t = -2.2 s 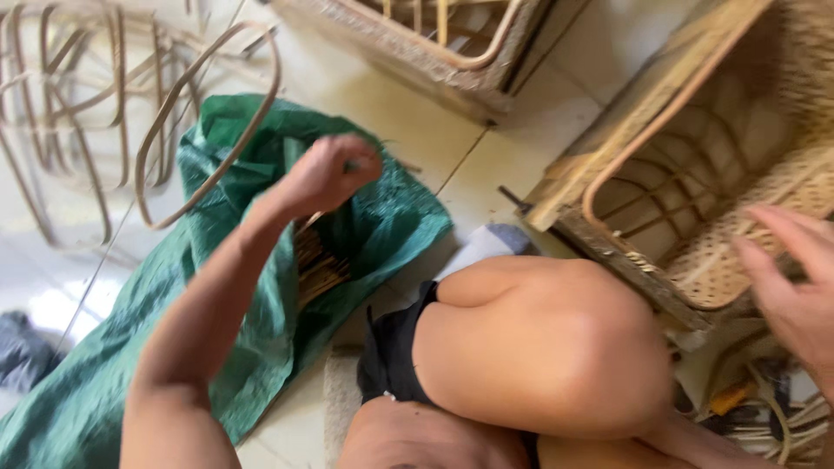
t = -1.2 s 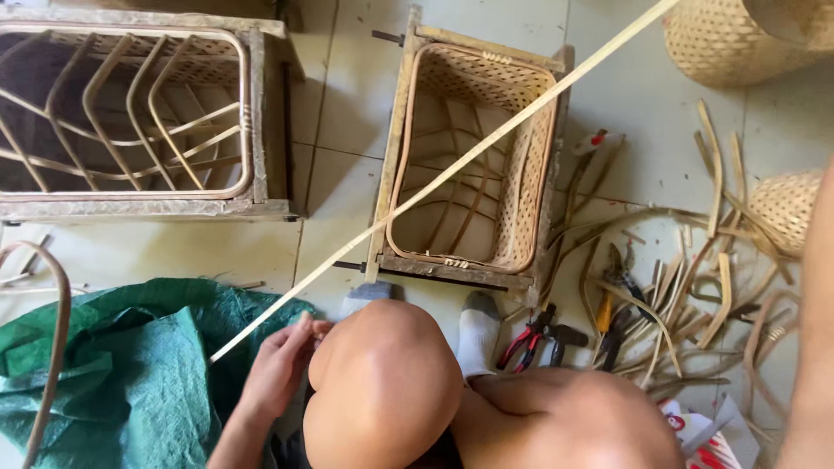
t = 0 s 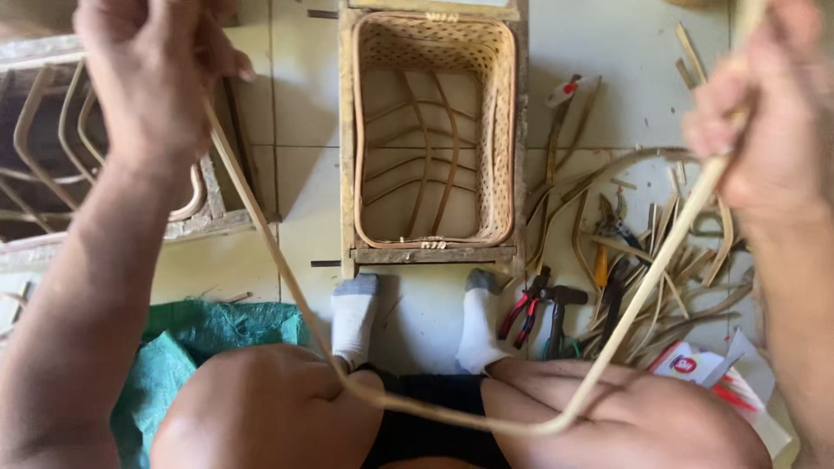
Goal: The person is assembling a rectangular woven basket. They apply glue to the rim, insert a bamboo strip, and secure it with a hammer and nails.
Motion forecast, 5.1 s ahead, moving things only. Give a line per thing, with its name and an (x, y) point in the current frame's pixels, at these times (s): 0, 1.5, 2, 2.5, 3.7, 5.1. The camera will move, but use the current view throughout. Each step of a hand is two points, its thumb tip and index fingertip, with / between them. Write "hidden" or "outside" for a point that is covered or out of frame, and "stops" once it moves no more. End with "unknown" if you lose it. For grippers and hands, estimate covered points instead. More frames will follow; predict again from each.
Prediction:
long bamboo strip: (469, 422) (444, 229) (435, 225) (435, 252) (432, 257) (442, 241)
left hand: outside (383, 100)/(374, 45) (376, 119)/(378, 75) (365, 140)/(362, 89) (436, 244)/(416, 251) (485, 31)/(473, 23)
right hand: (753, 24)/(721, 22) (529, 93)/(553, 59) (483, 103)/(490, 73) (479, 113)/(484, 83) (497, 138)/(509, 103) (502, 130)/(515, 94)

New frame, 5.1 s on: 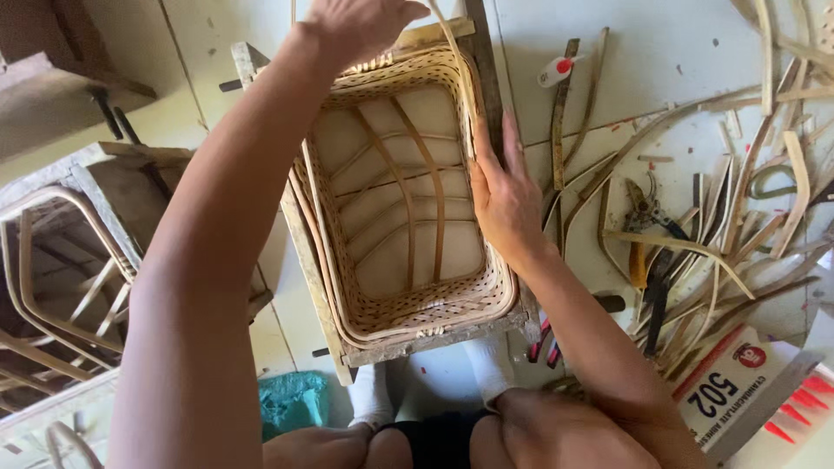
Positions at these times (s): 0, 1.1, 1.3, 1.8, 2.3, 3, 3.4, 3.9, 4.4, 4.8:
long bamboo strip: (424, 326) (423, 322) (428, 325) (429, 333) (426, 323) (429, 318) (431, 320) (424, 306) (431, 315) (423, 309)
left hand: (426, 18)/(410, 5) (374, 86)/(384, 78) (414, 84)/(393, 39) (435, 72)/(400, 28) (356, 77)/(298, 24) (312, 128)/(284, 77) (314, 136)/(273, 85) (328, 136)/(259, 96) (305, 104)/(277, 98) (305, 104)/(279, 99)
right hand: (473, 166)/(479, 121) (470, 95)/(487, 86) (477, 100)/(498, 66) (471, 80)/(483, 57) (378, 264)/(373, 250) (363, 358)/(357, 312) unknown

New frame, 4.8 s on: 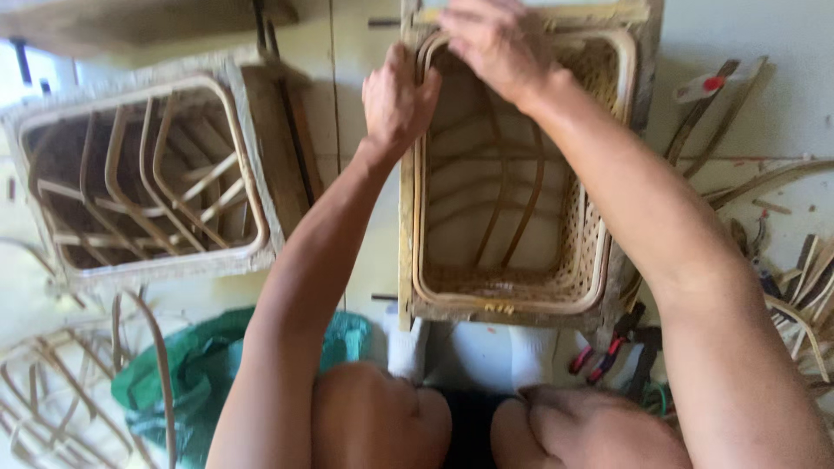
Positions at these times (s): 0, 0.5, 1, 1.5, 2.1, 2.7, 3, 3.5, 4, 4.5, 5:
long bamboo strip: (495, 301) (497, 299) (505, 305) (497, 310) (505, 303) (509, 309) (514, 303) (514, 306) (499, 304) (503, 303) (521, 303)
yellow and black pruning shears: (736, 273) (736, 273) (736, 273) (736, 273) (736, 273) (736, 273) (736, 273) (736, 273) (736, 273) (736, 273) (759, 280)
left hand: (433, 77)/(409, 66) (426, 70)/(403, 59) (426, 66)/(404, 67) (424, 66)/(401, 49) (426, 75)/(405, 54) (438, 72)/(417, 29) (512, 42)/(531, 22) (522, 39)/(534, 23) (501, 35)/(500, 49) (511, 39)/(519, 40) (540, 39)/(545, 30)
right hand: (449, 46)/(441, 24) (408, 218)/(423, 236) (426, 300)/(428, 294) (427, 284)/(428, 272) (562, 54)/(577, 51) (569, 39)/(591, 40) (576, 33)/(590, 35) (572, 30)/(581, 33) outside (706, 279)/(755, 266) (730, 292)/(765, 287)

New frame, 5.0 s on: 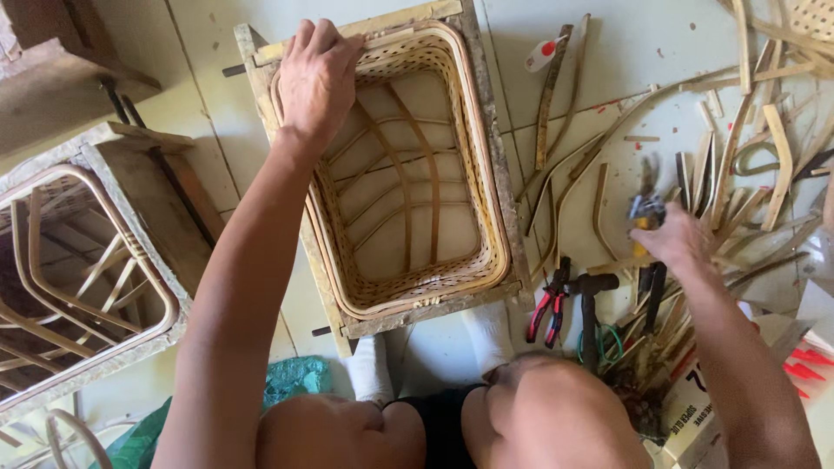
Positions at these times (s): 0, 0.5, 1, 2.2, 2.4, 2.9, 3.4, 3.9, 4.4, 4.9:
long bamboo strip: (425, 296) (418, 303) (410, 300) (408, 295) (405, 297) (410, 300) (418, 300) (414, 299) (412, 286) (414, 278)
yellow and black pruning shears: (646, 215) (575, 176) (400, 134) (390, 116) (389, 122) (469, 147) (637, 159) (626, 151) stops
left hand: (359, 51)/(360, 42) (349, 54)/(355, 41) (346, 63)/(353, 46) (342, 72)/(351, 45) (342, 71)/(352, 45) (343, 64)/(353, 47) (364, 74)/(374, 56) (373, 72)/(362, 49) (370, 77)/(358, 47) (371, 74)/(369, 66)
right hand: (636, 233)/(664, 220) (565, 181)/(560, 151) (390, 161)/(397, 150) (379, 142)/(386, 126) (380, 148)/(384, 131) (450, 153)/(452, 133) (614, 177)/(663, 151) (375, 44)/(377, 73) (379, 57)/(386, 55) (386, 59)/(386, 56)

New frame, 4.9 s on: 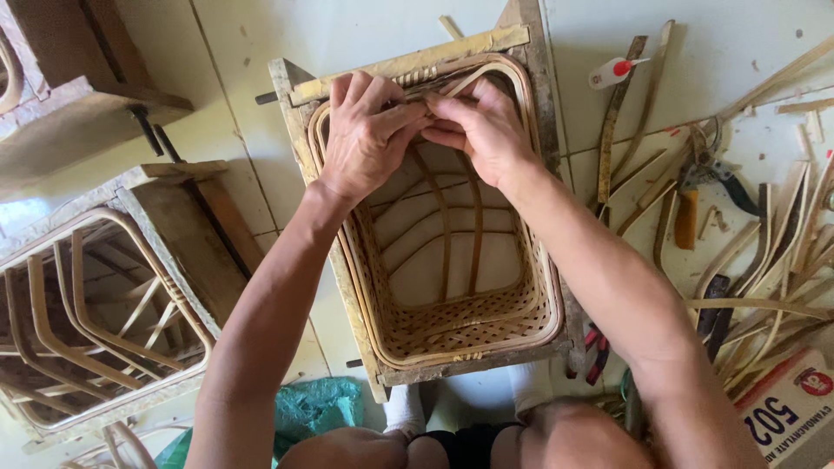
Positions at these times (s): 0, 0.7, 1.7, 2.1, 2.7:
long bamboo strip: (467, 350) (465, 356) (460, 351) (474, 379) (462, 373)
rectangular woven basket in wooden frame: (438, 219) (438, 219) (431, 207) (425, 245) (399, 245)
left hand: (424, 124)/(424, 116) (421, 125)/(423, 121) (433, 114)/(424, 111) (393, 150)/(392, 151) (368, 164)/(362, 166)
right hand: (439, 99)/(438, 93) (441, 100)/(440, 99) (524, 205)/(553, 191) (511, 237)/(530, 218) (536, 333)/(541, 327)

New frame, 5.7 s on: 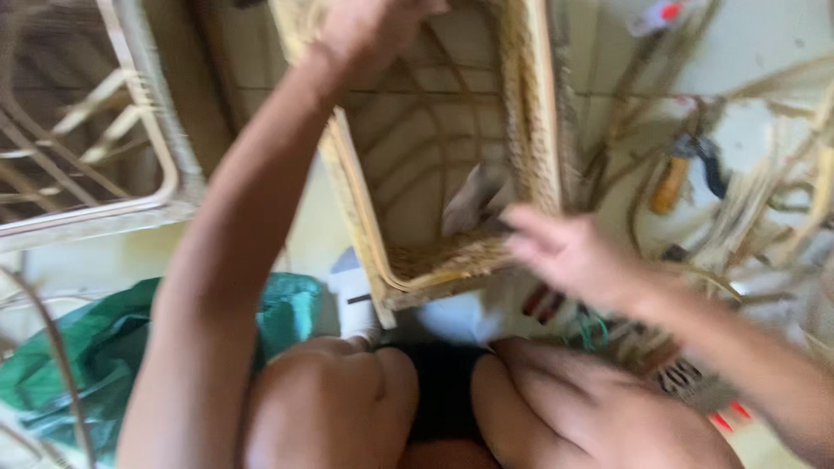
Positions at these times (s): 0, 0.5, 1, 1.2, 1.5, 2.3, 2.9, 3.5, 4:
dark hammer: (528, 232) (590, 235) (535, 306) (590, 213) outside outside (650, 185) (613, 240) (613, 240)
right hand: (505, 244)/(496, 205) (589, 251)/(579, 218) (532, 313)/(524, 279) (586, 221)/(568, 195) outside outside (634, 184)/(642, 181) (614, 180)/(617, 173) outside

